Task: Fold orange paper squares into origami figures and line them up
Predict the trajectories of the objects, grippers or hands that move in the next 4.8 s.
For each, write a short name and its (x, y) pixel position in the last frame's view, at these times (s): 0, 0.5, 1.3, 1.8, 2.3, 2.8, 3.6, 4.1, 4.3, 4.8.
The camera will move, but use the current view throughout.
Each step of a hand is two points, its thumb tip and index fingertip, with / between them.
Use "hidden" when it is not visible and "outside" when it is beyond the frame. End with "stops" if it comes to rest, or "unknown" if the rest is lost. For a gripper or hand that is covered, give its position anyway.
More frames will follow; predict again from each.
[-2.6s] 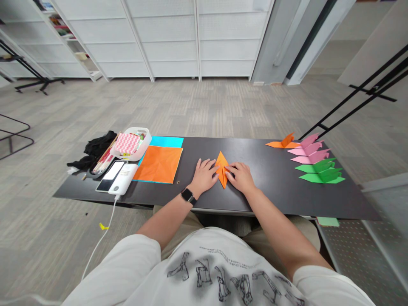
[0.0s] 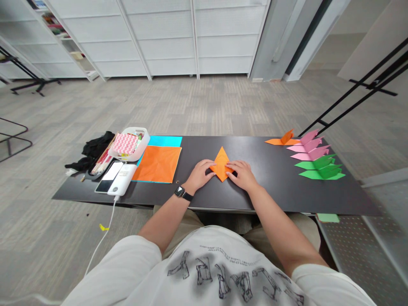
partly folded orange origami paper: (222, 165) (221, 165) (221, 169) (221, 171) (222, 172) (222, 176) (217, 165) stops
left hand: (215, 173)/(218, 166) (215, 171)/(216, 170) (214, 174)/(216, 169) (211, 174)/(215, 167) (213, 171)/(215, 168) (215, 172)/(215, 170) (207, 165)/(207, 157) (206, 165)/(209, 155) (209, 166)/(212, 163) (209, 165)/(210, 166)

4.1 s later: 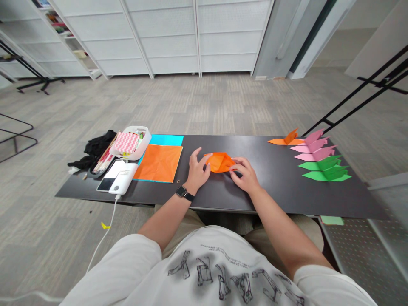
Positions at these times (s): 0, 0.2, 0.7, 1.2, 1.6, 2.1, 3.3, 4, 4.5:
left hand: (207, 165)/(210, 154) (210, 166)/(214, 163) (210, 165)/(211, 165) (216, 170)/(213, 170) (219, 171)/(213, 169) (221, 172)/(215, 166) (221, 173)/(215, 166) (221, 173)/(215, 166) (216, 168)/(213, 168)
right hand: (232, 171)/(229, 171) (234, 170)/(232, 170) (232, 170)/(232, 170) (235, 166)/(235, 166) (235, 165)/(234, 163) (227, 168)/(241, 150) (240, 163)/(257, 152) (235, 164)/(250, 152) (243, 162)/(251, 153)

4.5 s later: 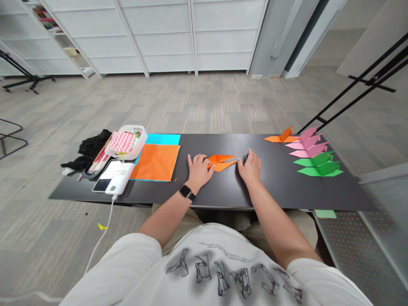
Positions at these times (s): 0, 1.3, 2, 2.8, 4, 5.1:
left hand: (213, 166)/(211, 166) (212, 168)/(204, 153) (204, 165)/(201, 154) (197, 164)/(198, 156) (206, 163)/(211, 163) (211, 170)/(214, 171)
right hand: (239, 160)/(248, 151) (222, 175)/(218, 173) (223, 173)/(218, 173) (223, 174)/(218, 172) (224, 170)/(223, 170) (226, 165)/(222, 165)

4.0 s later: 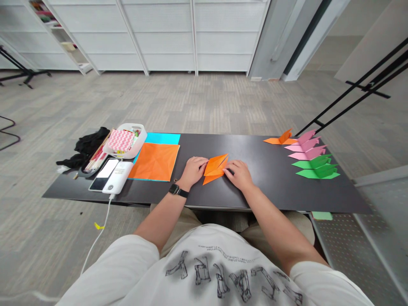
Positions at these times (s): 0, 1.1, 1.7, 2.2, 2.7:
partly folded orange origami paper: (215, 168) (219, 170) (218, 161) stops
left hand: (206, 163)/(211, 163) (211, 171)/(213, 171) (215, 173)/(219, 168) (218, 175)/(220, 168) (215, 171)/(216, 169)

